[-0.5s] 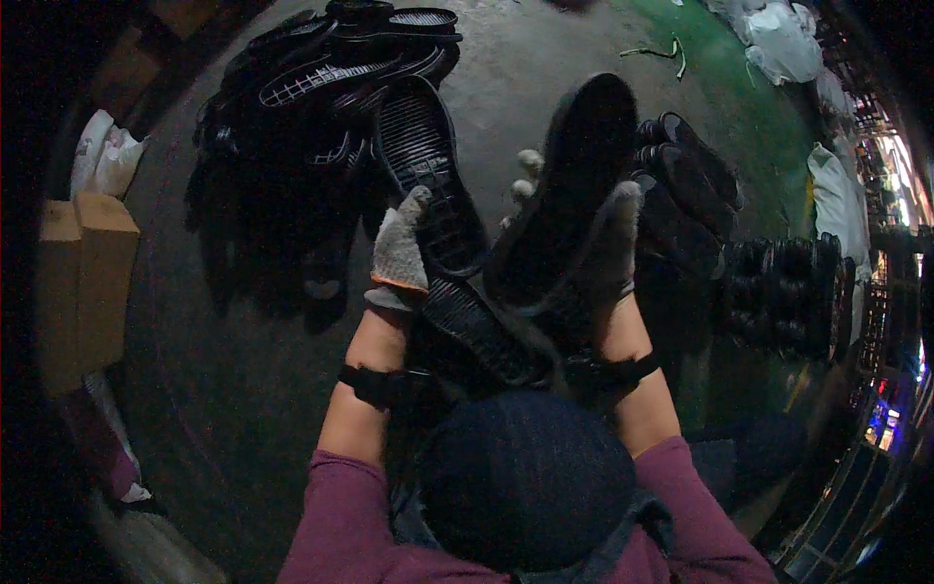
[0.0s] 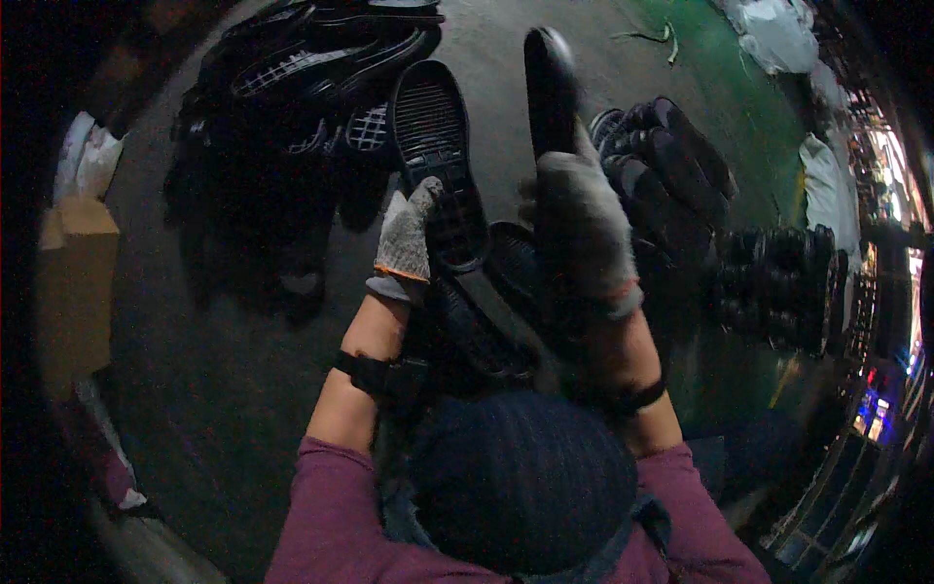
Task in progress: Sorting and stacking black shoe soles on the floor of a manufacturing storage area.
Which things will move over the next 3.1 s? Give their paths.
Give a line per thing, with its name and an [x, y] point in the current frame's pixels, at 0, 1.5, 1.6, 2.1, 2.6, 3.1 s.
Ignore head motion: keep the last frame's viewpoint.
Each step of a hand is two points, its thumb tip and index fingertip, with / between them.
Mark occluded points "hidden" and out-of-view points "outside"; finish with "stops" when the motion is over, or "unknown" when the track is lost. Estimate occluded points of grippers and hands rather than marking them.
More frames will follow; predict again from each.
black shoe sole: hidden hidden hidden hidden [299, 226] [319, 239]
black shoe sole: [521, 274] [521, 274] [521, 274] [521, 274] [502, 289] [510, 176]
left hand: [419, 182]/[430, 178] [564, 208]/[604, 188] [554, 210]/[594, 183] [260, 264]/[246, 264] [307, 249]/[278, 222] [275, 295]/[316, 249]
right hand: [557, 162]/[540, 137] [666, 184]/[666, 183] [653, 180]/[652, 181] [619, 134]/[624, 108] [522, 279]/[546, 248] [548, 161]/[532, 161]

